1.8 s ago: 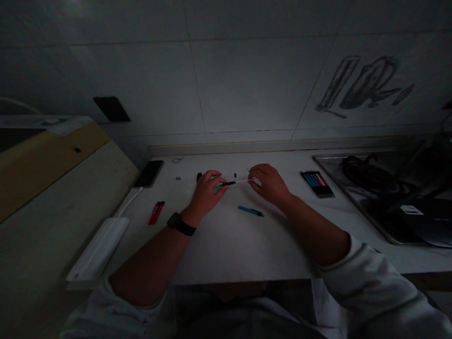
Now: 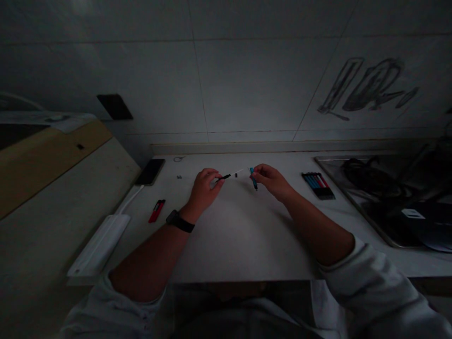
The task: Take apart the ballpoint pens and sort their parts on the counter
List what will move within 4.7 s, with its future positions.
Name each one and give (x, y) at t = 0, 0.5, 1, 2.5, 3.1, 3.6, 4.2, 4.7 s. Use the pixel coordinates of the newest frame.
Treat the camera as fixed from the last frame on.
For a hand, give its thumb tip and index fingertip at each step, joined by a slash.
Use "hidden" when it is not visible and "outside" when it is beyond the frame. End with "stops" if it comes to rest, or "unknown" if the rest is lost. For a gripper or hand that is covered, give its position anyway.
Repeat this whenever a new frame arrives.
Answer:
blue pen barrel: (254, 179) (255, 176) (246, 184) (243, 188) (243, 188) (245, 187) (243, 173) (240, 171)
black pen grip with metal tip: (224, 177) (226, 180) (230, 186) (232, 189) (234, 189) (231, 187) (226, 179) (224, 177)
thin white ink refill: (237, 172) (239, 177) (239, 185) hidden hidden hidden hidden hidden
left hand: (222, 181)/(223, 178) (224, 183)/(224, 180) (228, 188)/(228, 186) (230, 192)/(230, 189) (231, 191)/(231, 192) (229, 189)/(229, 188) (224, 182)/(223, 180) (221, 180)/(221, 178)
right hand: (251, 174)/(253, 174) (251, 177)/(250, 176) (246, 185)/(243, 184) (243, 189)/(239, 188) (241, 190)/(239, 188) (242, 191)/(242, 185) (257, 170)/(254, 164) (254, 176)/(250, 169)

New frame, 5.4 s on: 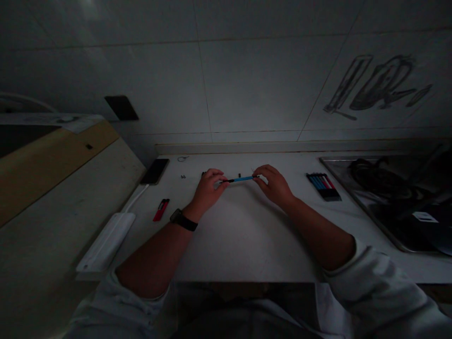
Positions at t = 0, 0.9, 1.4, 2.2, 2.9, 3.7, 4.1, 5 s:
blue pen barrel: (246, 178) (246, 180) (246, 181) (245, 180) (247, 176) (269, 170) (270, 168) (319, 155)
black pen grip with metal tip: (230, 181) (233, 184) (232, 186) (232, 185) (235, 186) (263, 185) (265, 183) (309, 169)
left hand: (227, 183)/(227, 181) (229, 185)/(230, 183) (229, 185)/(230, 188) (231, 188)/(230, 187) (235, 188)/(232, 187) (235, 188)/(237, 188) stops
right hand: (254, 178)/(252, 177) (253, 179)/(251, 179) (253, 179)/(252, 180) (254, 179)/(253, 177) (252, 174)/(256, 175) (271, 161)/(273, 154) (274, 159)/(276, 153) (326, 147)/(329, 142)

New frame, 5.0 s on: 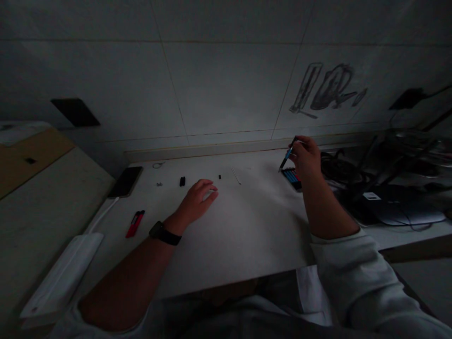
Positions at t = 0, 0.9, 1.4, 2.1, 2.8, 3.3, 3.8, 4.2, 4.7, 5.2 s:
blue pen barrel: (289, 152) (284, 176) (284, 176) (286, 180) (284, 176) stops
black pen grip with metal tip: (282, 165) (292, 189) stops
pink-red pen barrel: (138, 223) (138, 223) (138, 223) (138, 223) (138, 223) (137, 221) (137, 218) (152, 220) (223, 193) (207, 180)
left hand: (216, 193)/(218, 191) (214, 193)/(216, 192) (215, 194)/(216, 192) (215, 194)/(216, 193) (216, 195)/(220, 192) (182, 184)/(183, 178) (137, 220)/(137, 210) (151, 226)/(148, 226) (217, 196)/(217, 194) (209, 177)/(206, 178)
right hand: (294, 144)/(296, 139) (281, 171)/(278, 166) (281, 172)/(278, 168) (281, 173)/(278, 170) (246, 179)/(239, 174) (232, 203)/(229, 206) (232, 205)/(228, 207) (232, 204)/(228, 207) (229, 195)/(226, 191) (246, 169)/(245, 162)

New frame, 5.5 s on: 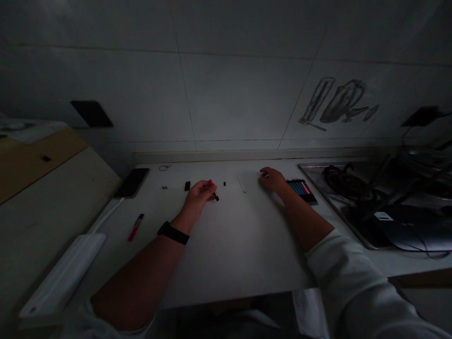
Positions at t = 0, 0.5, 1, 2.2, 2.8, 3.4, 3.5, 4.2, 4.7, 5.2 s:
pink-red pen barrel: (213, 190) (216, 192) (223, 195) (223, 195) (225, 197) (226, 197) (227, 198) (238, 213) (242, 219) (243, 221)
left hand: (217, 186)/(213, 186) (220, 189)/(216, 188) (227, 199)/(226, 196) (226, 196)/(224, 194) (227, 195)/(226, 194) (228, 196)/(224, 193) (228, 198)/(224, 195) (178, 175)/(177, 169) (167, 187)/(170, 185) (185, 172)/(185, 174)
right hand: (262, 179)/(260, 172) (263, 176)/(262, 175) (242, 188)/(242, 186) (248, 180)/(246, 177) (240, 195)/(236, 195) (247, 190)/(242, 186) (244, 191)/(240, 187) (242, 213)/(238, 214) (246, 220)/(244, 219) (224, 198)/(220, 196)

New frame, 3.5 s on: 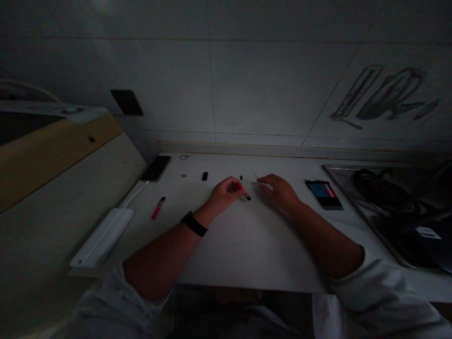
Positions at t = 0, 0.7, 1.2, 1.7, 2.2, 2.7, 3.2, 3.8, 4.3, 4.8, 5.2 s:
pink-red pen barrel: (244, 191) (253, 208) (256, 215) stops
small metal pen tip: (186, 175) hidden hidden hidden hidden hidden (230, 181) (235, 186) stops
black pen grip sleeve: (206, 176) (206, 176) (206, 176) (206, 176) (206, 176) (219, 173) (248, 182) (243, 187) stops
left hand: (245, 191)/(241, 188) (198, 164)/(197, 158) (186, 176)/(189, 174) (204, 162)/(204, 164) (190, 156)/(194, 160) (202, 159)/(202, 162) (232, 183)/(230, 180) (235, 187)/(233, 185) stops
right hand: (261, 186)/(256, 183) (257, 208)/(253, 208) (261, 215)/(259, 215) (241, 191)/(237, 189) (214, 180)/(209, 176) (222, 176)/(219, 174) (248, 185)/(245, 182) (246, 189)/(243, 187) stops

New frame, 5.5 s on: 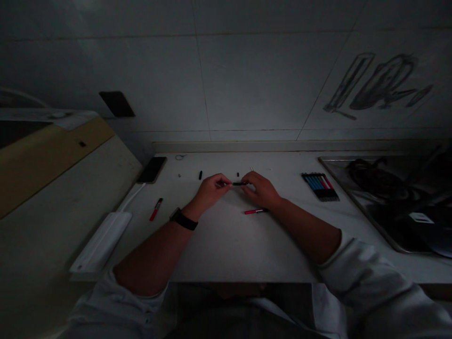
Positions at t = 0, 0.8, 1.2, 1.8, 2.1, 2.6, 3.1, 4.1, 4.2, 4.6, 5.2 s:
black pen grip sleeve: (238, 184) (234, 184) (231, 179) (232, 180) (235, 183) (236, 184) (236, 185) (237, 184) (236, 185) (227, 171) (229, 172)
small dark pen spring: (239, 174) (239, 174) (239, 174) (243, 176) (246, 177) (242, 182) (242, 183) (241, 184) hidden hidden hidden
left hand: (232, 186)/(230, 185) (232, 187)/(232, 186) (229, 182)/(230, 183) (229, 183)/(229, 184) (232, 186)/(232, 186) (232, 188)/(233, 187) (233, 187)/(234, 187) (233, 187)/(234, 187) (234, 189)/(235, 187) (225, 175)/(228, 174) (226, 176)/(229, 176)
right hand: (243, 187)/(241, 185) (242, 184)/(238, 178) (243, 179)/(239, 175) (247, 175)/(245, 175) (248, 177)/(245, 177) (244, 181)/(246, 181) (243, 182)/(245, 182) (244, 182)/(243, 183) (243, 184)/(241, 184) (265, 166)/(261, 165) (266, 180)/(259, 180)

